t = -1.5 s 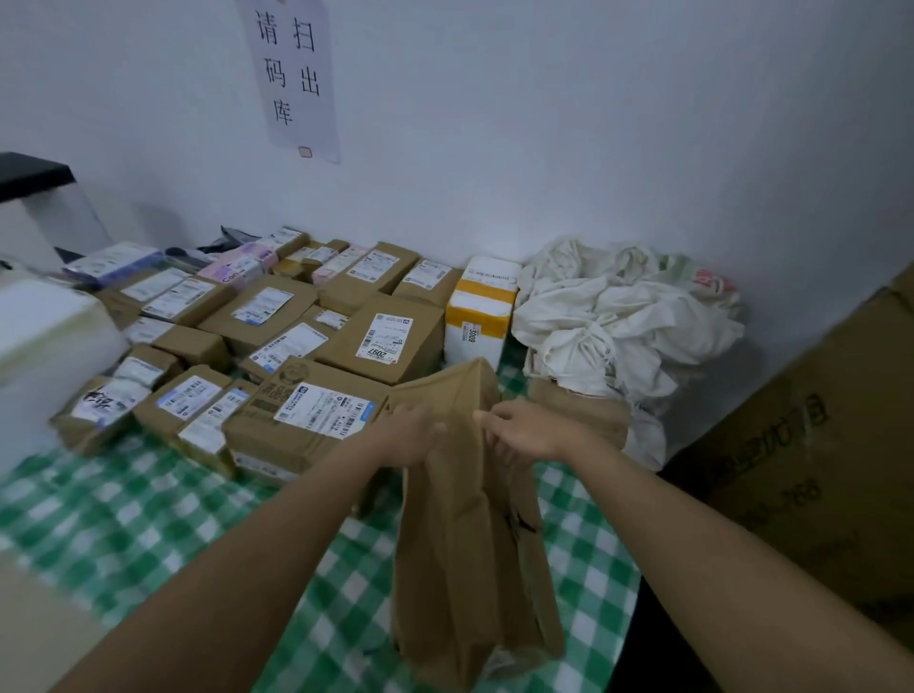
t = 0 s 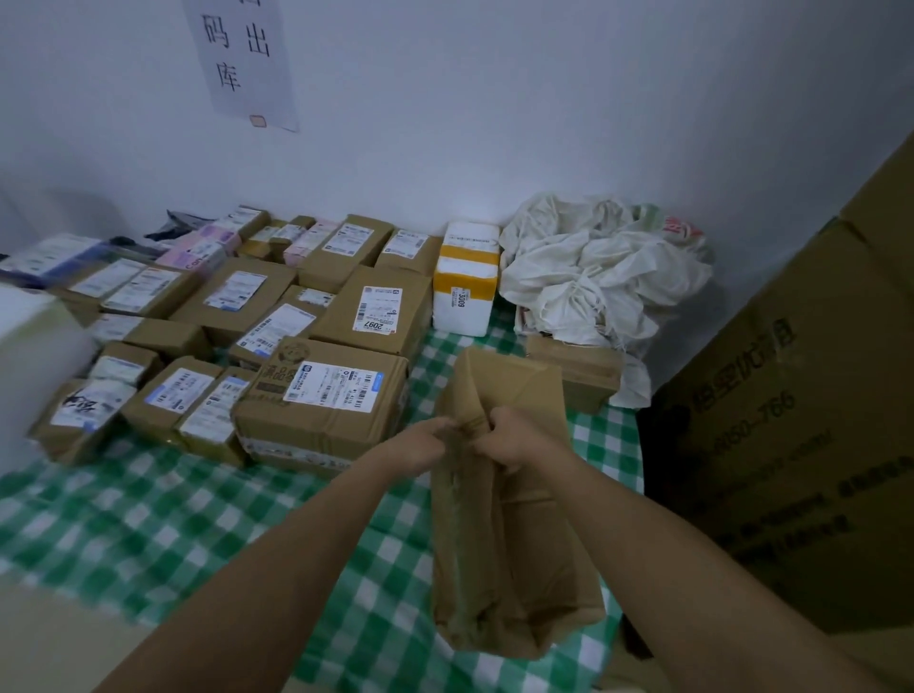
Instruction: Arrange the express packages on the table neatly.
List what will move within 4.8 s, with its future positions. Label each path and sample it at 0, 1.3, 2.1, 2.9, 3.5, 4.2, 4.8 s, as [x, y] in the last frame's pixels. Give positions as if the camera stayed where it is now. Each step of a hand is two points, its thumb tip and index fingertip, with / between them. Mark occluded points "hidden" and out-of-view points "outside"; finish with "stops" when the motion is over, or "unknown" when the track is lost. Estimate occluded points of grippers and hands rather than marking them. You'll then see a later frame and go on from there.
long crumpled cardboard box: [511, 503] [489, 315] [548, 383] [510, 420] [474, 414] [456, 373] [453, 379]
left hand: [442, 450]/[461, 425] [425, 157]/[456, 224] [501, 310]/[465, 317] [452, 365]/[460, 354] [457, 377]/[436, 357] [452, 347]/[430, 313] [559, 339]/[549, 320]
right hand: [468, 442]/[483, 439] [588, 236]/[585, 248] [540, 252]/[562, 273] [527, 352]/[542, 361] [496, 369]/[520, 375] [487, 347]/[498, 330] [597, 341]/[598, 338]

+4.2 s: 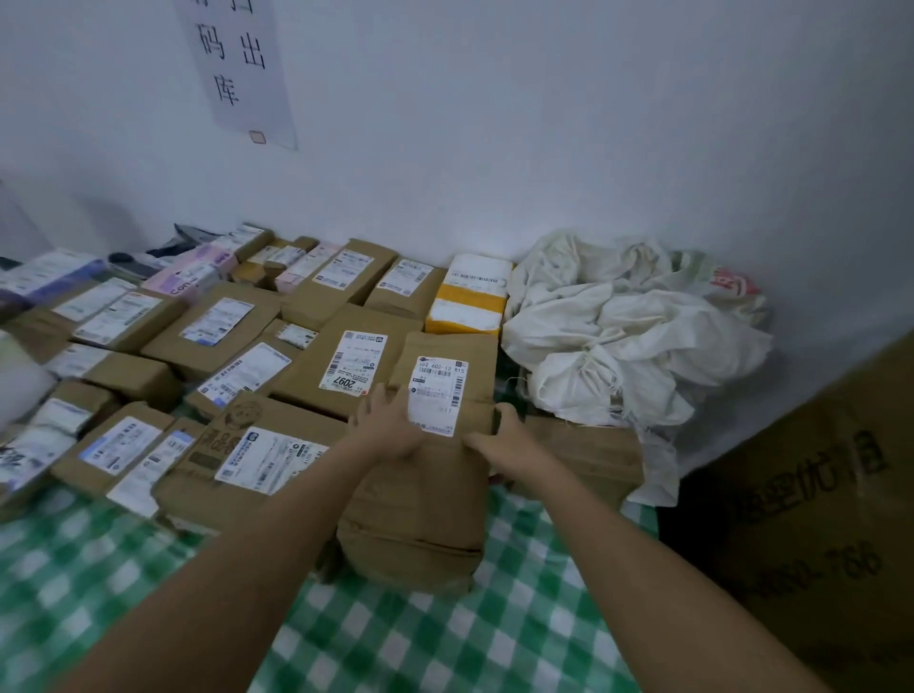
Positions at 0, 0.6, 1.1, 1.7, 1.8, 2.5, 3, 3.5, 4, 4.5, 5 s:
small taped cardboard box: [586, 457] [570, 463] [576, 462] [593, 456] [594, 441] [469, 372] [422, 376] [463, 341] [555, 400] [543, 519] [512, 522]
left hand: [420, 430]/[404, 381] [555, 433]/[548, 401] [559, 454]/[523, 429] [561, 442]/[528, 414] [564, 431]/[528, 401] [385, 295]/[382, 327] [367, 347]/[357, 359] [458, 355]/[415, 356] [463, 377]/[455, 389] [454, 458]/[450, 447] [414, 440]/[417, 444]
right hand: [464, 434]/[485, 406] [608, 431]/[610, 427] [603, 443]/[641, 444] [659, 419]/[695, 435] [670, 404]/[707, 423] [573, 337]/[577, 370] [522, 352]/[535, 377] [467, 342]/[547, 340] [573, 399]/[580, 383] [558, 519]/[566, 504] [512, 432]/[510, 419]

